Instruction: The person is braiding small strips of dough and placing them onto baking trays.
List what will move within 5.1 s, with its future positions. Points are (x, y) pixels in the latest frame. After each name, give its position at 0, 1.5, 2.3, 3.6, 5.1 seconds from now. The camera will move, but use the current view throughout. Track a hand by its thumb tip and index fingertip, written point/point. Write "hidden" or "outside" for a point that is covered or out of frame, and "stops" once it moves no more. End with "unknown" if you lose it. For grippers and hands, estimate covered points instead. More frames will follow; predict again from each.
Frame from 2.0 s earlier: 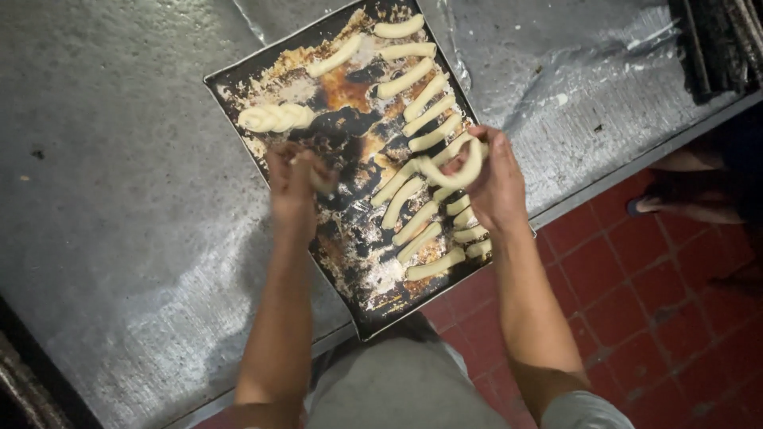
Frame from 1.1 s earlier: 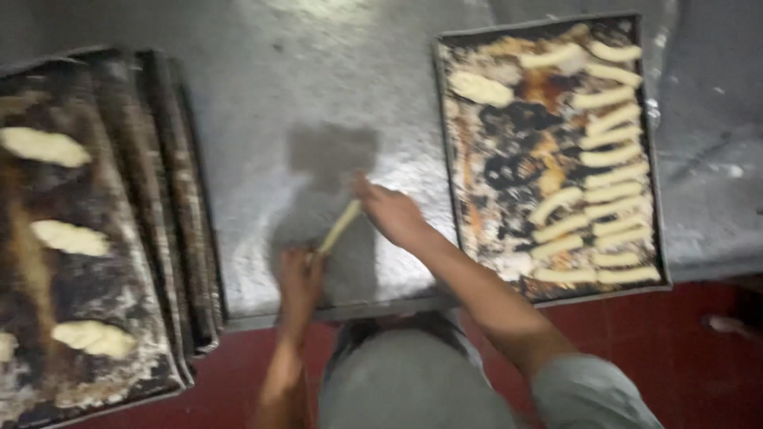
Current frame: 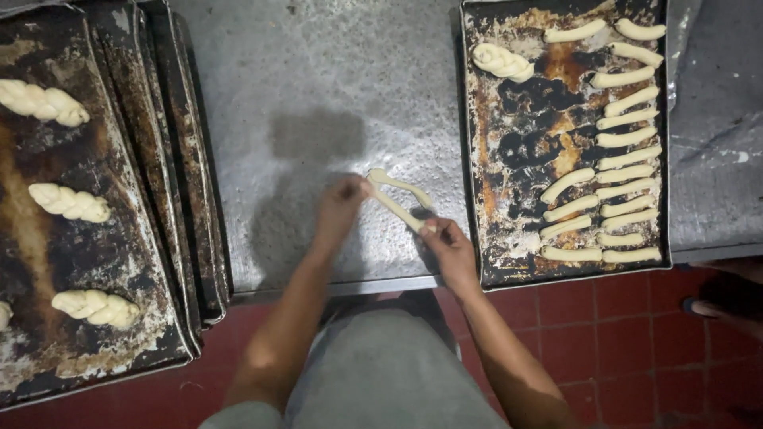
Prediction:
braided dough piece: (391, 197) (376, 203) (379, 210) (505, 140) (505, 138)
left hand: (369, 183)/(366, 180) (345, 224)/(341, 208) (376, 282)/(375, 276) (494, 120)/(489, 106) (575, 183)/(574, 163)
right hand: (413, 232)/(419, 227) (405, 227)/(408, 211) (379, 247)/(391, 230) (509, 156)/(534, 121) (587, 200)/(592, 190)

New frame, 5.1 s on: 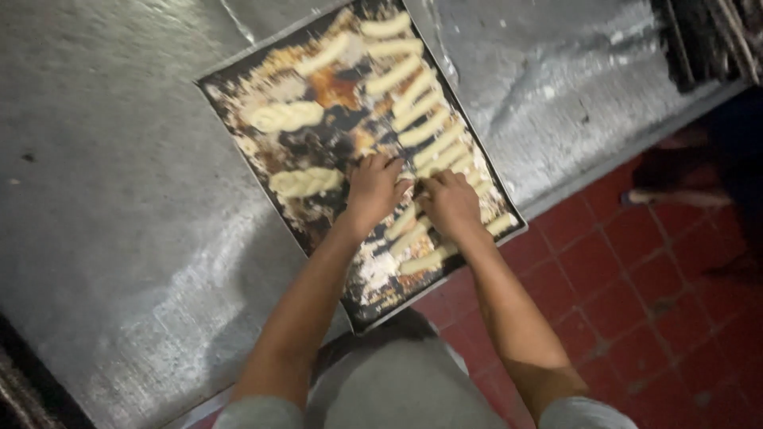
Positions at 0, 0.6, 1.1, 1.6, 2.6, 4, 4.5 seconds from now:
braided dough piece: (408, 185) (415, 234) (224, 305) (182, 315) (214, 294) (202, 307) (203, 309)
left hand: (408, 184)/(401, 164) (411, 259)/(394, 247) (209, 332)/(204, 326) (176, 351)/(176, 337) (192, 286)/(189, 281) (170, 341)/(181, 333) (205, 348)/(204, 337)
right hand: (421, 199)/(423, 186) (445, 225)/(440, 213) (226, 295)/(226, 287) (203, 370)/(202, 356) (236, 324)/(250, 313) (231, 325)/(231, 303) (229, 367)/(215, 346)

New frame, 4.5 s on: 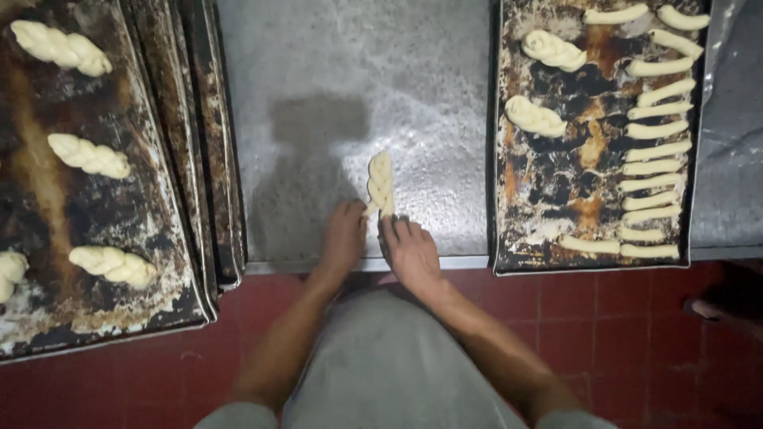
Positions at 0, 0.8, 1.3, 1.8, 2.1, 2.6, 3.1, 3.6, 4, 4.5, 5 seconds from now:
braided dough piece: (380, 185) (378, 192) (417, 195) (536, 201) stops
dough strip: (590, 245) (590, 245) (590, 245) (590, 245) (590, 245) (552, 231) (511, 216) (414, 143) (328, 78) (338, 36) (338, 36)
dough strip: (650, 250) (650, 250) (650, 250) (650, 250) (632, 246) hidden hidden hidden (387, 36) stops
dough strip: (643, 235) (643, 235) (643, 235) (643, 235) (643, 235) (641, 231) (551, 212) (363, 168) (325, 88) stops
left hand: (365, 218)/(366, 208) (357, 178)/(353, 165) (398, 189)/(396, 177) (556, 233)/(552, 218) (554, 243)/(554, 231) (641, 237)/(617, 222) (519, 220)/(506, 207) (325, 200)/(316, 184) (306, 104)/(270, 89) (365, 110)/(336, 75) (662, 187)/(673, 171)
right hand: (386, 243)/(384, 219) (400, 215)/(404, 215) (424, 208)/(434, 188) (641, 247)/(655, 237) (665, 253)/(672, 248) (680, 241)/(683, 232) (559, 214)/(556, 200) (393, 148)/(391, 135) (420, 71)/(442, 37) (681, 231)/(677, 233) (709, 216)/(713, 209)

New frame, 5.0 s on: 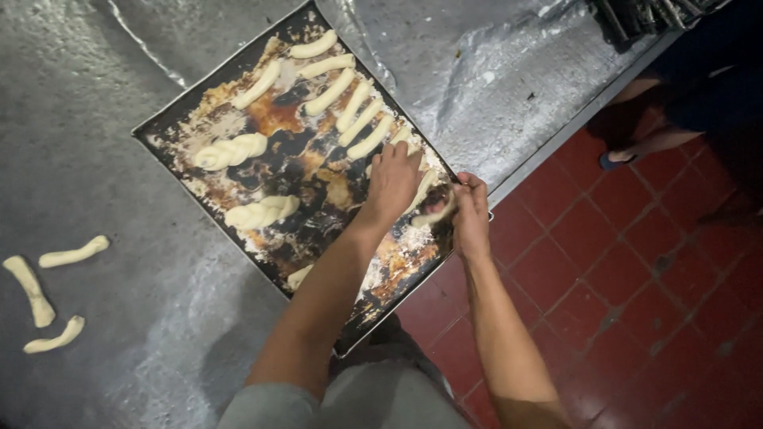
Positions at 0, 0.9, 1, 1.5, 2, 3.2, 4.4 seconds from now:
braided dough piece: (371, 138) (371, 138) (371, 138) (371, 138) (371, 138) (357, 103) (160, 382)
dough strip: hidden (334, 156) (275, 171) outside outside stops
dough strip: hidden hidden hidden outside (13, 312) stops
dough strip: hidden (379, 177) (330, 186) (98, 157) (94, 186) stops
dough strip: (436, 214) hidden hidden hidden (136, 163) stops
left hand: (421, 174)/(417, 157) (314, 166)/(302, 158) (232, 190)/(204, 168) outside outside (249, 244)/(248, 235) (175, 403)/(168, 392)
right hand: (455, 186)/(459, 174) (371, 180)/(375, 172) (316, 196)/(321, 185) (55, 198)/(26, 164) (215, 157)/(229, 143) (369, 95)/(373, 88) (173, 361)/(142, 345)

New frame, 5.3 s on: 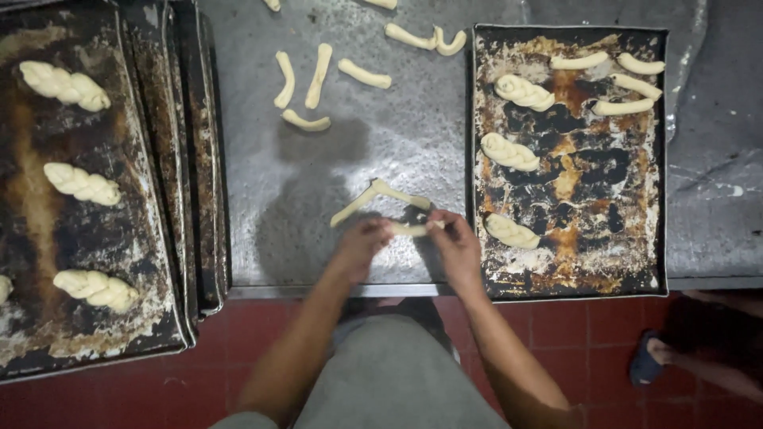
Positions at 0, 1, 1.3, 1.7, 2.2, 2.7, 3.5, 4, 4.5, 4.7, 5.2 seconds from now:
braided dough piece: (381, 197) (383, 200) (381, 203) (378, 207) (380, 208) (381, 211) (423, 219) (603, 239) stops
braided dough piece: (624, 107) (624, 107) (624, 107) (624, 107) (624, 107) (624, 107) (624, 107) (624, 107) (630, 97) (605, 83) (574, 72)
left hand: (393, 225)/(388, 220) (343, 215)/(340, 209) (381, 224)/(374, 210) (367, 232)/(365, 224) (371, 244)/(363, 224) (375, 210)/(375, 201) (409, 220)/(405, 211) (587, 239)/(581, 222) (624, 103)/(613, 89) (610, 56)/(608, 62) (578, 75)/(571, 58)
right hand: (427, 225)/(432, 220) (390, 269)/(391, 251) (390, 252)/(399, 238) (405, 238)/(414, 208) (382, 258)/(385, 241) (382, 250)/(393, 231) (428, 229)/(435, 204) (628, 236)/(636, 203) (643, 95)/(647, 83) (701, 96)/(703, 89) (654, 197)/(660, 193)

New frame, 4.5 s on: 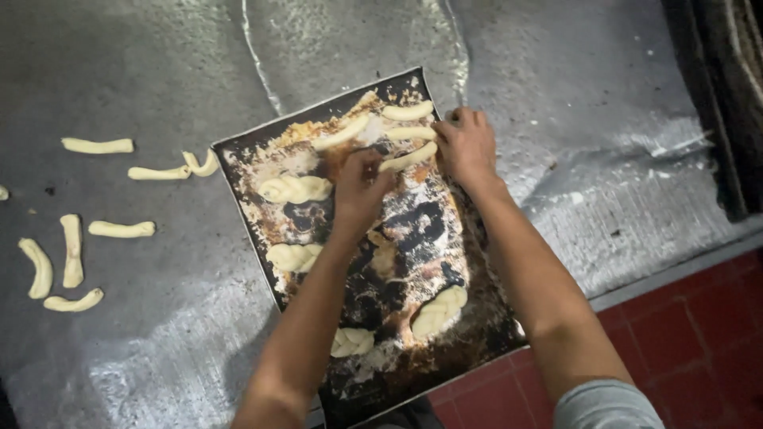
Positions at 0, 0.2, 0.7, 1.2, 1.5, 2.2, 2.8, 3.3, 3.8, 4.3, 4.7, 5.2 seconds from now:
braided dough piece: (409, 157) (346, 173) (291, 183) (174, 372) (145, 395) (152, 374) (188, 363) (193, 358) (175, 377) (179, 371) (183, 372) (170, 376)
left hand: (392, 174)/(379, 161) (339, 143)/(342, 149) (284, 193)/(274, 174) (166, 397)/(157, 377) (154, 423)/(154, 406) (155, 366)/(144, 355) (188, 345)/(187, 331) (174, 386)/(154, 368) (160, 393)/(180, 374) (205, 387)/(200, 371) (210, 388)/(209, 378) (178, 408)/(173, 387)
right hand: (435, 141)/(434, 129) (455, 149)/(458, 139) (455, 269)/(461, 261) (200, 373)/(185, 346) (157, 389)/(134, 369) (219, 403)/(216, 382) (206, 413)/(231, 401) (249, 384)/(264, 375) (215, 415)/(238, 374) (193, 404)/(195, 391) (224, 388)/(228, 381) (209, 380)/(212, 373)

